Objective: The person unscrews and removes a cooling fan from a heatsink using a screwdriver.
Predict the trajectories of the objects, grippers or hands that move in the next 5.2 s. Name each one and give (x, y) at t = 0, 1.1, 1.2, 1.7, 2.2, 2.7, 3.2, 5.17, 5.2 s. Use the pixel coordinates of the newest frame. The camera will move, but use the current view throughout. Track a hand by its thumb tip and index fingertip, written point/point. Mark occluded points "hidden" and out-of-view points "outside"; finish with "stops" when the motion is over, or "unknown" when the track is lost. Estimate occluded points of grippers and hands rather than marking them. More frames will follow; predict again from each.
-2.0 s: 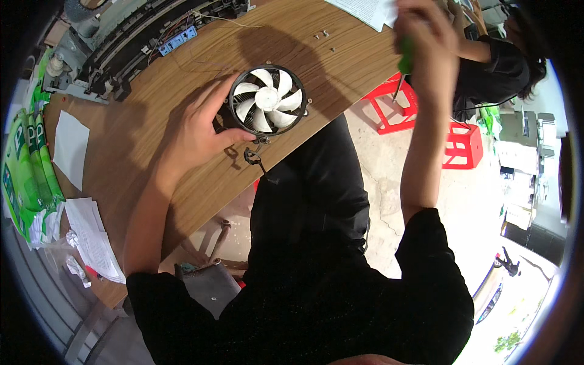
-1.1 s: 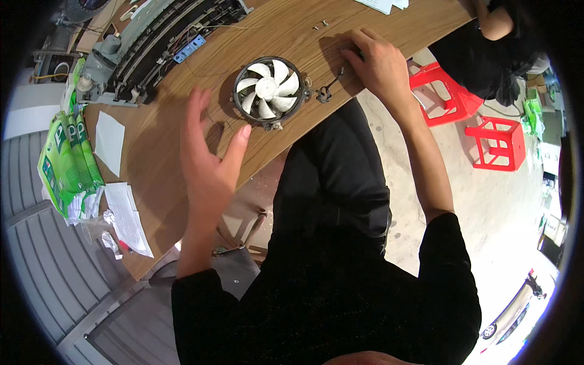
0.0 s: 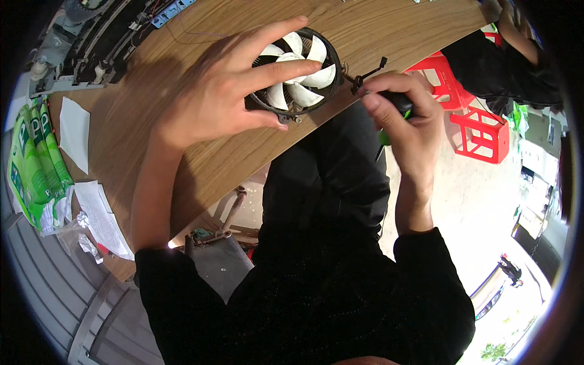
green-handled screwdriver: (390, 123) (357, 122) (369, 103) (373, 115) (440, 103) (434, 51) (430, 48) (399, 44) (410, 45)
small silver screw: (364, 91) (343, 78) (343, 77) hidden hidden hidden hidden hidden hidden
right hand: (362, 100)/(367, 87) (340, 81)/(339, 79) (339, 82)/(342, 78) (330, 73)/(337, 75) (474, 60)/(453, 44) (516, 30)/(505, 10) (508, 24)/(493, 3) unknown

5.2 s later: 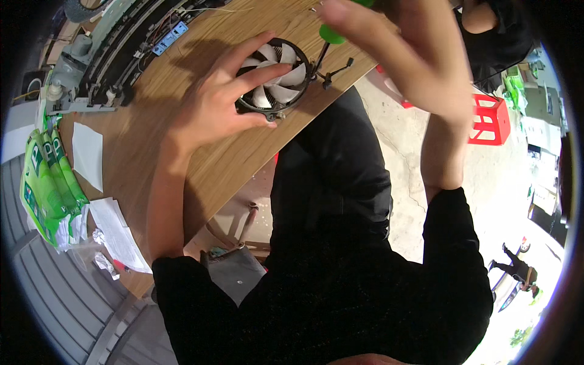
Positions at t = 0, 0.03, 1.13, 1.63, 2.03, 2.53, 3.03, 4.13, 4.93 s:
green-handled screwdriver: (334, 31) (338, 28) (328, 28) (319, 28) (327, 22) (332, 25) (332, 29) outside (357, 31)
left hand: (262, 119)/(291, 70) (263, 119)/(292, 69) (267, 119)/(294, 71) (262, 118)/(291, 70) (262, 120)/(290, 69) (267, 119)/(294, 69) (265, 118)/(292, 69) (265, 121)/(293, 66) (260, 119)/(282, 62)
right hand: (312, 5)/outside (323, 10)/outside unknown

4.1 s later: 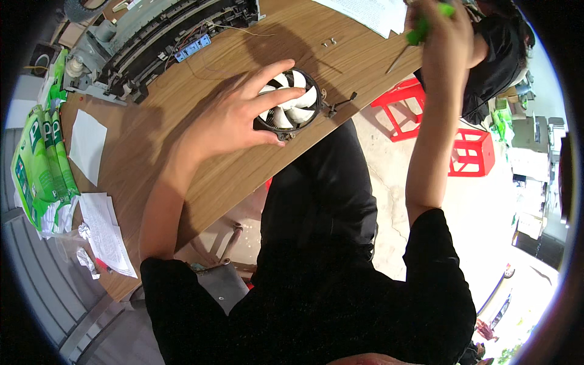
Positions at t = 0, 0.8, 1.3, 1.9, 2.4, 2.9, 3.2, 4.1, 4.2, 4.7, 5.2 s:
green-handled screwdriver: (416, 35) (359, 67) (374, 56) (338, 144) (349, 142) (346, 144) (345, 143) (377, 156) (400, 158) (403, 141) (401, 140)
small silver screw: (324, 44) hidden hidden hidden (318, 125) (319, 127) (315, 129) (323, 142) (324, 140) (315, 131) (312, 128)
left hand: (270, 141)/(303, 94) (266, 140)/(293, 90) (283, 131)/(293, 78) (287, 131)/(291, 77) (286, 134)/(292, 78) (287, 134)/(292, 78) (288, 135)/(291, 78) (304, 147)/(310, 139) (307, 147)/(311, 137) (303, 139)/(307, 126) (302, 136)/(305, 125)
right hand: outside (319, 52)/(325, 42) (349, 56)/(350, 46) (312, 138)/(316, 127) (317, 135)/(321, 129) (320, 133)/(321, 127) (314, 136)/(318, 127) (422, 133)/(392, 131) (459, 135)/(421, 126) (466, 153)/(435, 121) (465, 156)/(434, 122)

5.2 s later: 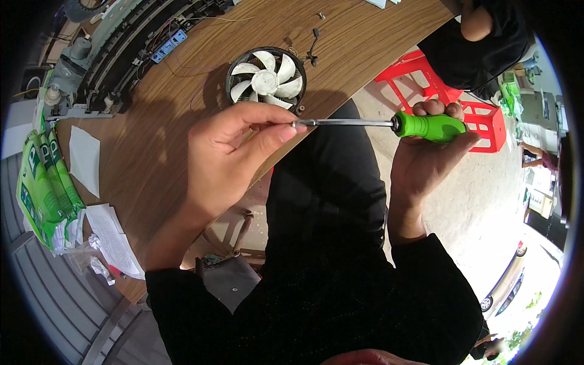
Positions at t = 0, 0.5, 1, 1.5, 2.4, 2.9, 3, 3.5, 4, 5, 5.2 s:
green-handled screwdriver: (408, 125) (407, 132) (412, 127) (395, 150) (359, 178) (328, 95) (309, 73) (246, 67) (237, 63) (204, 86) (217, 93)
round cooling fan with white blades on heatsink: (265, 82) (265, 82) (265, 82) (265, 82) (265, 82) (253, 73) (252, 68) (248, 71) (245, 68) (244, 59) (244, 58)
left hand: (290, 131)/(292, 117) (287, 132)/(288, 121) (300, 142)/(295, 132) (292, 130)/(293, 122) (293, 128)/(287, 127) (276, 122)/(273, 98) (269, 115)/(267, 88) (268, 102)/(266, 91) (273, 102)/(269, 91) (230, 106)/(224, 96) (231, 111)/(225, 96)
right hand: (480, 145)/(445, 104) (483, 174)/(453, 118) (481, 137)/(435, 99) (444, 195)/(471, 109) (347, 235)/(393, 178) (290, 148)/(337, 49) (278, 130)/(318, 34) (246, 74)/(260, 7) (229, 80)/(222, 7) (208, 124)/(185, 49) (219, 156)/(160, 70)

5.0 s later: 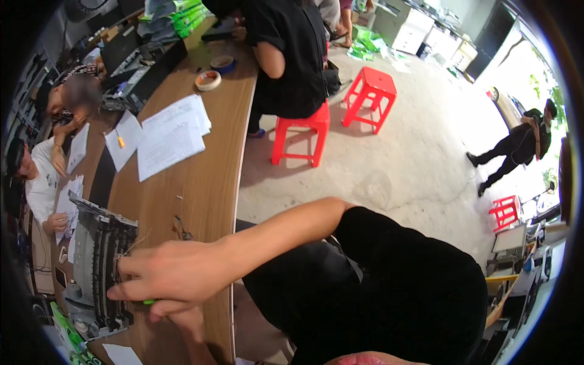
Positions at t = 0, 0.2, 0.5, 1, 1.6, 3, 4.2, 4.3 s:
green-handled screwdriver: (150, 301) (152, 305) (157, 305) (155, 292) (154, 280) (218, 247) stops
round cooling fan with white blades on heatsink: (170, 253) (170, 251) (171, 254) (173, 260) (175, 258) (167, 268) (185, 259) (185, 258)
left hand: (185, 286)/(177, 283) (190, 288)/(178, 282) (194, 281)/(166, 270) (196, 274)/(189, 270) (198, 272)/(192, 267) (179, 271)/(145, 261) (156, 269)/(164, 257) (156, 268)/(164, 257)
right hand: (163, 314)/(132, 292) (171, 325)/(131, 308) (163, 315)/(122, 289) (159, 300)/(128, 283) (166, 294)/(129, 275) (210, 255)/(206, 245) stops

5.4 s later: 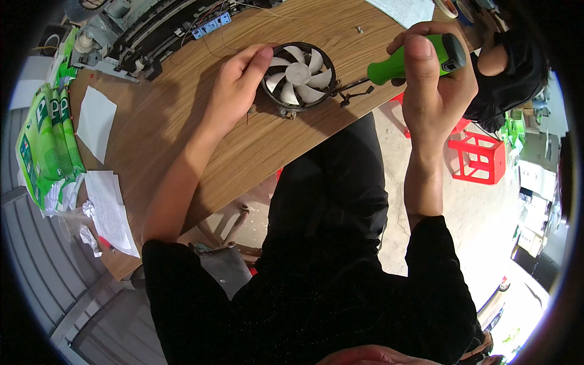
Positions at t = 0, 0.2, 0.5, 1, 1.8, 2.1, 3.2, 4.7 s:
green-handled screwdriver: (397, 66) (397, 66) (398, 63) (377, 54) (322, 46) (351, 42) (374, 22) (445, 63)
round cooling fan with white blades on heatsink: (297, 74) (298, 74) (298, 73) (296, 73) hidden hidden (304, 86) (306, 87)
left hand: (268, 49)/(277, 53) (270, 49)/(279, 53) (269, 48)/(277, 51) (267, 52)/(276, 52) (298, 78)/(300, 68) (300, 76)/(306, 67) (315, 86)/(319, 78) (312, 89)/(316, 77)
right hand: (413, 38)/(407, 29) (418, 39)/(409, 30) (421, 39)/(409, 28) (337, 65)/(360, 32) (305, 85)/(346, 26) (318, 63)/outside (354, 39)/(381, 4) (411, 112)/outside

